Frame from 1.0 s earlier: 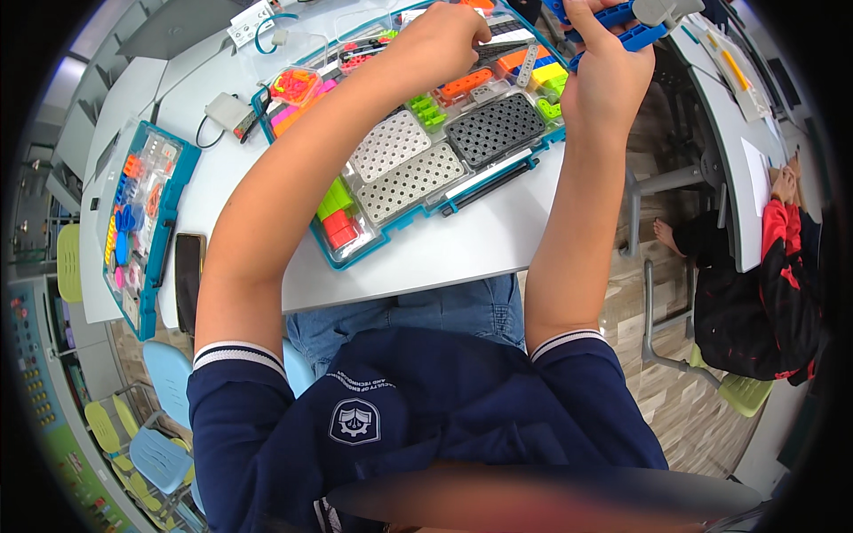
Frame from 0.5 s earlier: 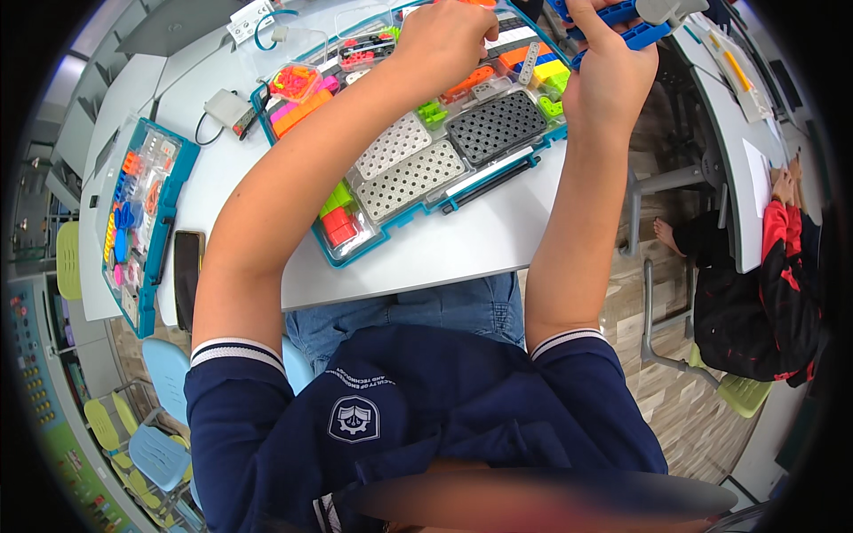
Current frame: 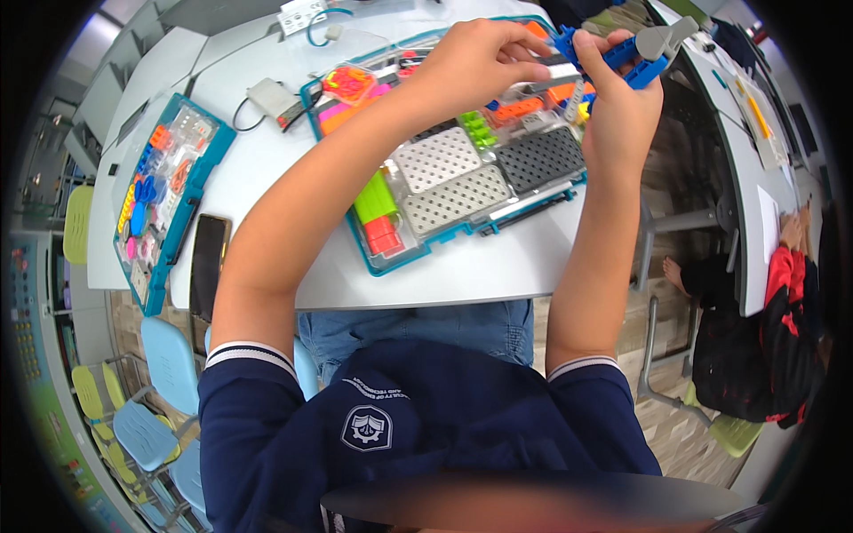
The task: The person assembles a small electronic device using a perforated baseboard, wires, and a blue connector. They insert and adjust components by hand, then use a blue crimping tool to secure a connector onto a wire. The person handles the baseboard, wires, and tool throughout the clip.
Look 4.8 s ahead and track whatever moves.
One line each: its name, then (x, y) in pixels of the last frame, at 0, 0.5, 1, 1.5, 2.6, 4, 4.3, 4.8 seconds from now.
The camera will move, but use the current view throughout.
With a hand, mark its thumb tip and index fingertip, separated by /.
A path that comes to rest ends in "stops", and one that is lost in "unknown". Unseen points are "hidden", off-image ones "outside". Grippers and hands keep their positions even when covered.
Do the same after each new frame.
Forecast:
blue and gray building-block assembly: (642, 56) (575, 49) (569, 53) (548, 48) (542, 52) (531, 58) stops
small blue gear: (565, 44) (507, 51) (497, 55) (437, 23) hidden hidden hidden hidden
left hand: (540, 77)/(537, 57) (503, 64)/(498, 58) (498, 48)/(490, 47) (454, 46)/(434, 26) (145, 148)/(145, 151) (137, 153)/(139, 148) (143, 150)/(144, 147) (149, 149)/(146, 152)
right hand: (580, 34)/(606, 34) (513, 55)/(535, 38) (511, 65)/(527, 48) (492, 66)/(509, 47) (490, 68)/(506, 55) (483, 74)/(497, 62) stops

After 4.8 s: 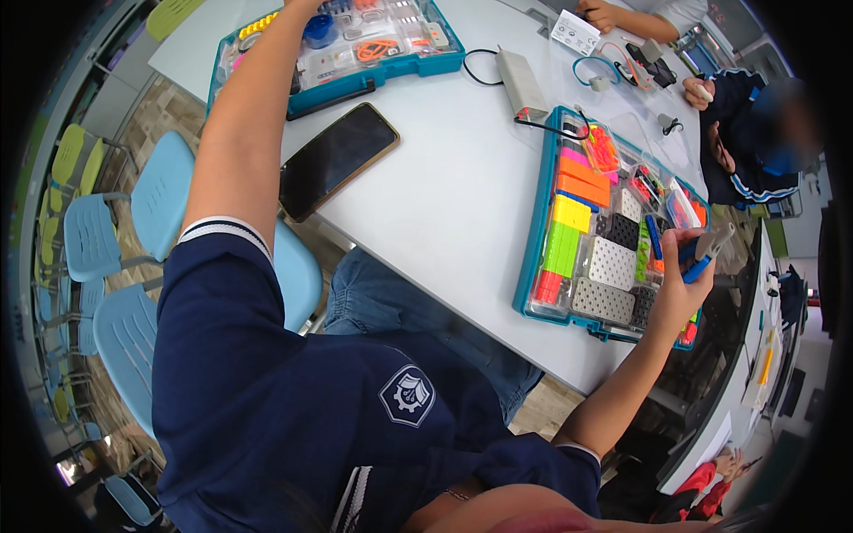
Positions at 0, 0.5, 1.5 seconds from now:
left hand: outside outside (305, 1)/outside

